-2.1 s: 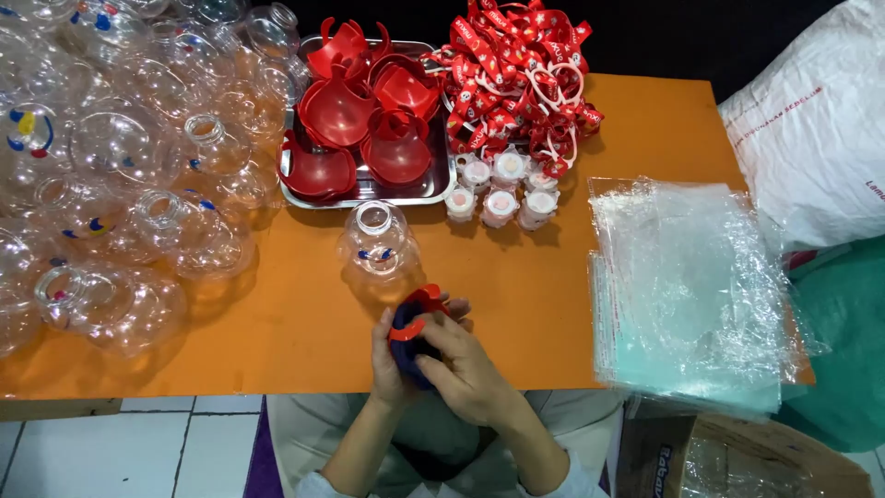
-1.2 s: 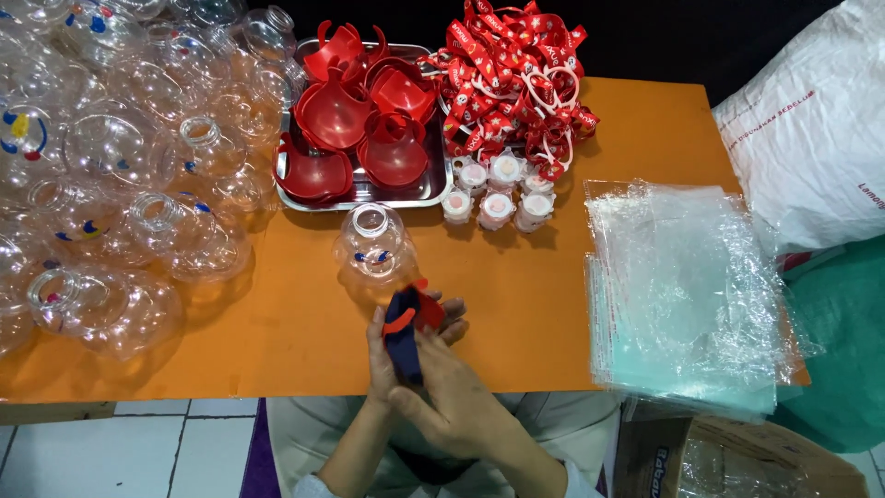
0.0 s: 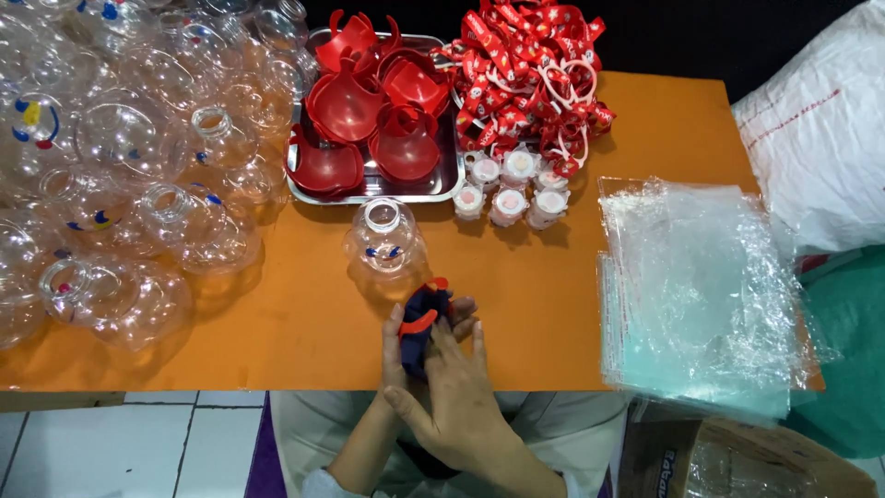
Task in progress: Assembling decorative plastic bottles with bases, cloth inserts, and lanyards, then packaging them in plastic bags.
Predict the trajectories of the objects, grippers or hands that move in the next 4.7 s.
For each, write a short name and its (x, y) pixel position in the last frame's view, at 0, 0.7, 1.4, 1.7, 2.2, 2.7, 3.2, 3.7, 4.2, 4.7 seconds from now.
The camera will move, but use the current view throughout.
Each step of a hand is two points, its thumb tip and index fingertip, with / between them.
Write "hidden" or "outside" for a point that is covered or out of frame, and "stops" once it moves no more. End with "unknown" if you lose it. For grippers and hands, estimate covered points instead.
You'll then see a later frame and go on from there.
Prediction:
red plastic bottle base: (422, 321) (442, 326) (420, 320) (429, 319) (431, 329) (430, 326) (435, 316) (441, 311) (437, 322) (431, 296)
dark blue cloth: (419, 332) (465, 343) (437, 331) (417, 338) (426, 311) (430, 319) (449, 339) (469, 294) (457, 286) (458, 309)
left hand: (398, 306)/(455, 297) (419, 327)/(453, 298) (396, 304)/(451, 297) (398, 309)/(452, 298) (405, 314)/(452, 298) (405, 309)/(464, 301) (410, 304)/(453, 298) (444, 318)/(463, 302) (430, 314)/(454, 295) (423, 312)/(446, 301)
right hand: (385, 387)/(403, 325) (435, 351)/(430, 328) (438, 353)/(429, 334) (416, 337)/(405, 339) (419, 321)/(421, 301) (422, 332)/(426, 299) (418, 353)/(417, 321) (465, 314)/(470, 271) (453, 310)/(448, 276) (430, 367)/(441, 314)

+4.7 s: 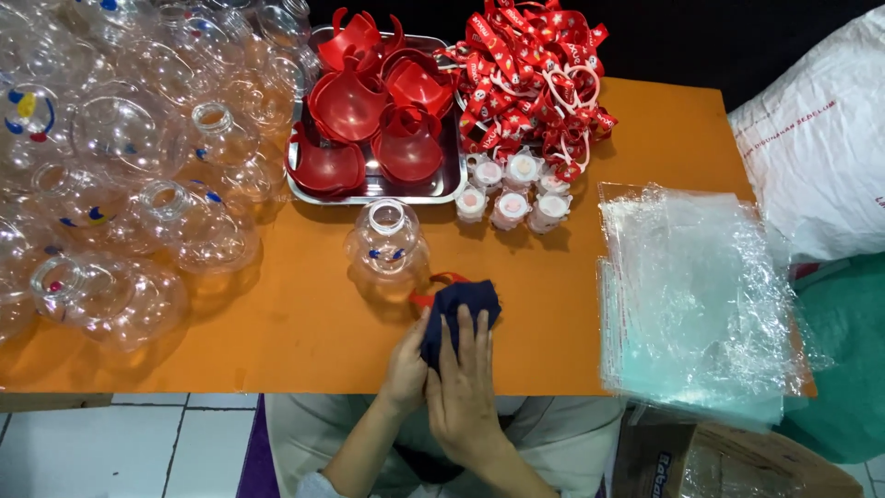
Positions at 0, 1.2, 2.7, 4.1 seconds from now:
red plastic bottle base: (431, 299) (419, 302) (443, 327) (450, 378)
left hand: (424, 315)/(447, 304) (406, 306)/(446, 291) (457, 342)/(464, 339) (435, 322)/(448, 347)
right hand: (431, 371)/(443, 318) (436, 350)/(443, 302) (466, 311)/(474, 277) (466, 333)/(459, 330)

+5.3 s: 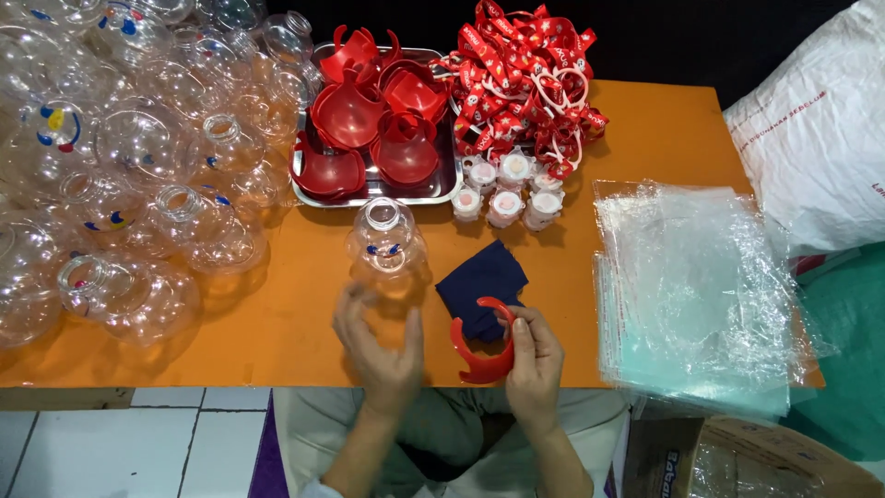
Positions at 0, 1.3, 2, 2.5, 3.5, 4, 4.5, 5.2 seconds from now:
red plastic bottle base: (487, 353) (472, 356) (477, 371) (462, 357) (411, 303) stops
clear snowman-shaped bottle: (386, 242) (422, 324) (430, 352) (441, 345) (412, 287) stops
left hand: (412, 312)/(368, 291) (458, 372)/(443, 312) (453, 385)/(445, 313) (466, 371)/(421, 288) (433, 327)/(376, 271) (430, 331)/(378, 263) (428, 328)/(376, 262) (430, 333)/(373, 270)
right hand: (520, 322)/(499, 316) (482, 311)/(459, 299) (466, 321)/(447, 313) (502, 289)/(465, 283) (390, 341)/(425, 256) (397, 332)/(429, 258) (404, 328)/(433, 254) (404, 330)/(437, 259)

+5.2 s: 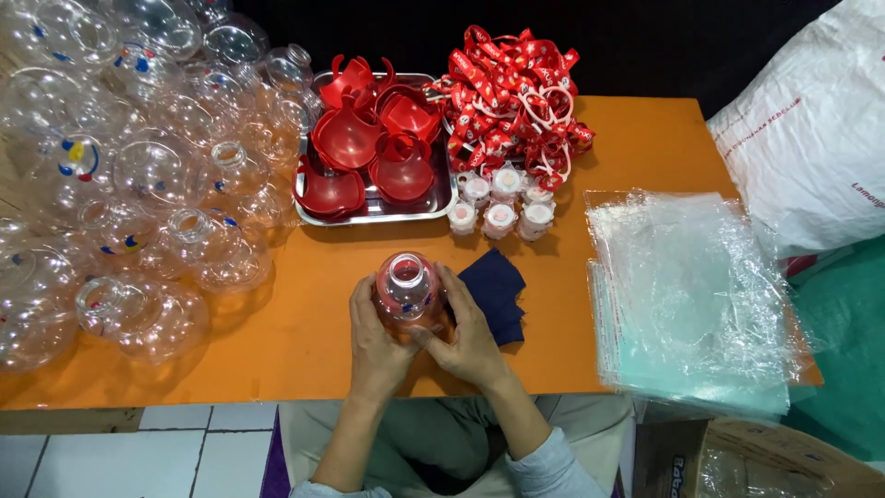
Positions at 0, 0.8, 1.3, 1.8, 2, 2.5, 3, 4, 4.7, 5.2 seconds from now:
red plastic bottle base: (409, 304) (409, 296) (417, 287) stops
red lanyard with pale ring: hidden hidden hidden (553, 105) (553, 104) (552, 108) (604, 104) (616, 274) (517, 308) (459, 326)
left hand: (431, 337)/(376, 276) (438, 340)/(370, 274) (394, 312)/(358, 266) (500, 205)/(492, 204) (504, 181)/(507, 180) (511, 159)/(531, 126) (535, 148)/(540, 116) (591, 334)/(590, 267) (494, 349)/(500, 324) (320, 331)/(335, 307)
right hand: (407, 332)/(435, 263) (412, 330)/(441, 265) (469, 281)/(466, 265) (541, 142)/(545, 137) (543, 127)/(546, 116) (537, 135)/(541, 131) (650, 120)/(641, 128) (625, 295)/(599, 281) (534, 310)/(525, 332) (591, 262)/(582, 291)

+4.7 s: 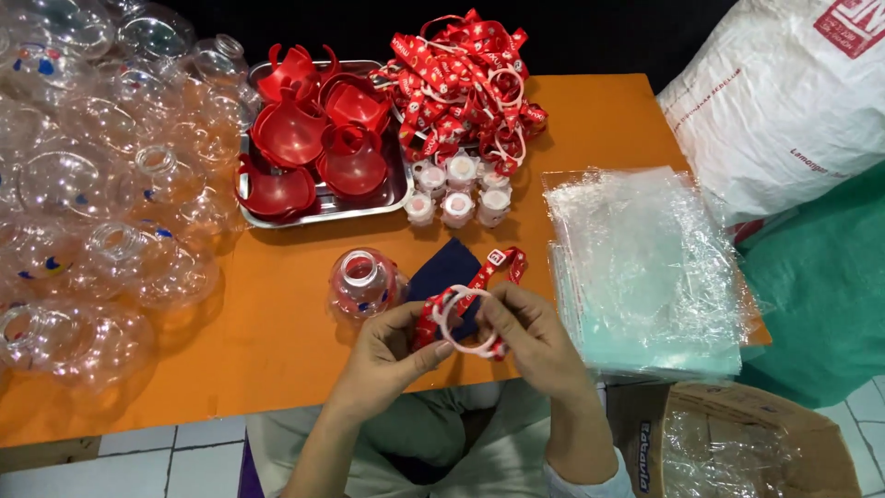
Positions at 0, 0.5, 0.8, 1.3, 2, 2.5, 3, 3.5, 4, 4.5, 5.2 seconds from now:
red lanyard with pale ring: (467, 304) (411, 326) (395, 323) (384, 348) (395, 339) (401, 338) (404, 343) (377, 333) (376, 352) (380, 340) (399, 302)
left hand: (450, 346)/(455, 319) (268, 342)/(283, 316) (238, 343)/(257, 324) (314, 370)/(308, 327) (292, 361)/(293, 324) (276, 367)/(279, 352) (263, 379)/(271, 373) (363, 390)/(346, 346) (388, 377)/(391, 316) (350, 351)/(362, 298) (290, 309)/(310, 316)
right hand: (486, 304)/(480, 326) (543, 250)/(535, 279) (519, 268)/(517, 286) (439, 319)/(440, 338) (485, 289)/(465, 280) (533, 266)/(513, 252) (558, 268)/(546, 253) (445, 339)/(438, 286) (412, 363)/(407, 331) (426, 335)/(417, 328) (519, 234)/(525, 227)

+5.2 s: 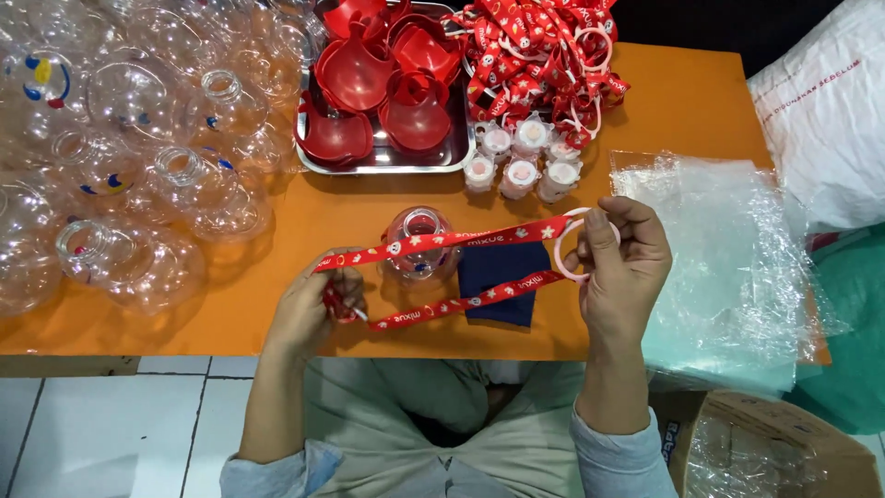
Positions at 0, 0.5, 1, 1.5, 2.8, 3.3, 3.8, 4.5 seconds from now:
red lanyard with pale ring: (456, 270) (452, 268) (461, 297) (441, 320) (428, 319) (417, 311) stops
left hand: (337, 262)/(357, 271) (308, 298)/(320, 246) (354, 325)/(346, 280) (406, 309)/(406, 265) (437, 288)/(444, 289) (397, 247)/(393, 258) (401, 217)/(405, 228) (387, 222)/(390, 238)
right hand: (595, 213)/(602, 206) (605, 212)/(615, 182) (616, 216)/(615, 196) (508, 257)/(497, 239) (462, 277)/(454, 257) (444, 241)/(449, 264) (438, 217)/(440, 235) (450, 220)/(456, 240)

